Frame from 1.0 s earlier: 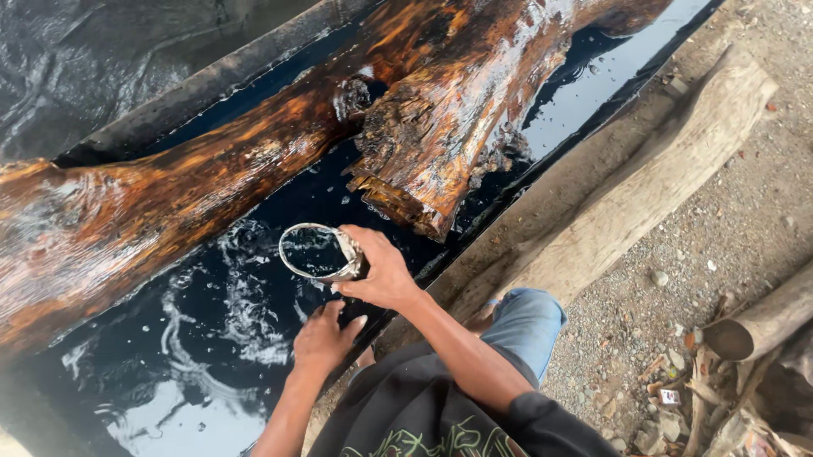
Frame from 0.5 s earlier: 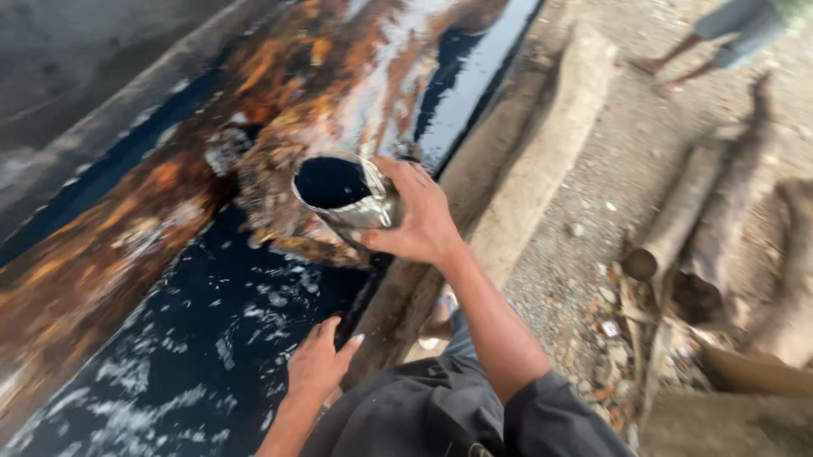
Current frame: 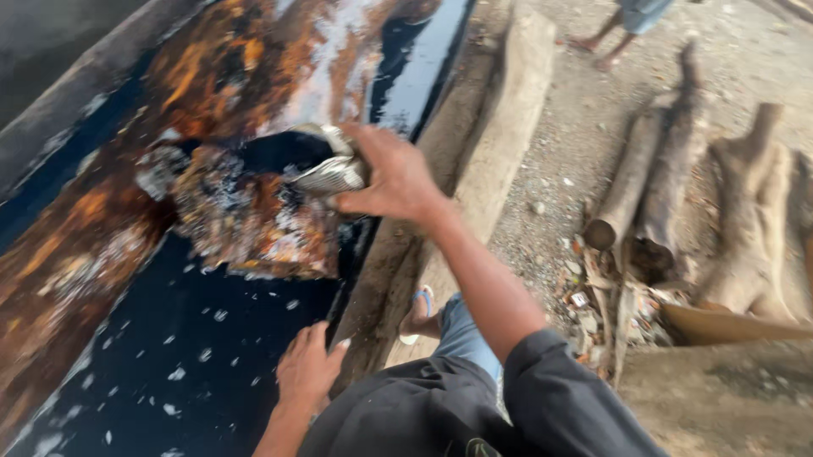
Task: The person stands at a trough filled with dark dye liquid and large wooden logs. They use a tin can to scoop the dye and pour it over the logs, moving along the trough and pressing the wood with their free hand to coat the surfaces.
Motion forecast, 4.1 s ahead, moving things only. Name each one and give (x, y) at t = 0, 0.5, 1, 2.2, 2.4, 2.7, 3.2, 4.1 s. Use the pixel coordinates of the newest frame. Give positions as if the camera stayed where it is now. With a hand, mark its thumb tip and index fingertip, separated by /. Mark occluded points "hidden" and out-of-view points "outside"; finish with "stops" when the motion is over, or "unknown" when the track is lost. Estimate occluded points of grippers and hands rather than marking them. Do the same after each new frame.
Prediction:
tin can: (318, 161) (341, 117) (371, 61) outside outside (408, 26) (405, 74) (364, 58)
thick orange-brown log with jagged end: (324, 63) (324, 63) (324, 63) (324, 63) (324, 63) (323, 41) (323, 45) (315, 38)
left hand: (344, 342)/(323, 322) (351, 325)/(331, 312) (349, 313)/(318, 311) (354, 292)/(289, 302) (355, 243)/(316, 242) (308, 140)/(229, 87) (319, 155)/(226, 114) (317, 154)/(224, 101)
right hand: (335, 198)/(341, 120) (357, 145)/(361, 72) (385, 79)/(382, 14) (405, 13)/outside (407, 12)/outside (437, 45)/(406, 1) (420, 73)/(390, 54) (393, 72)/(360, 29)

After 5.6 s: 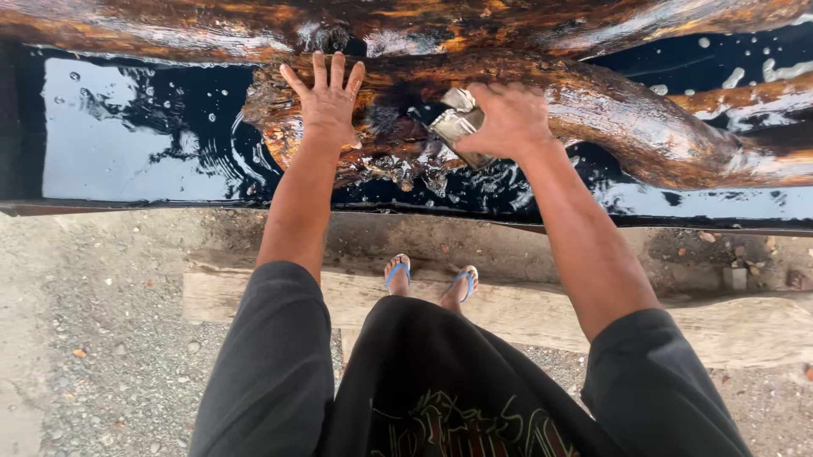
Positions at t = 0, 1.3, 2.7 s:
tin can: (460, 126) hidden (624, 132)
thick orange-brown log with jagged end: (521, 89) (578, 108) (559, 102)
left hand: (361, 149)/(360, 60) (437, 152)/(432, 70) (441, 137)/(438, 56)
right hand: (461, 146)/(474, 89) (572, 191)/(570, 173) (619, 156)/(650, 111)

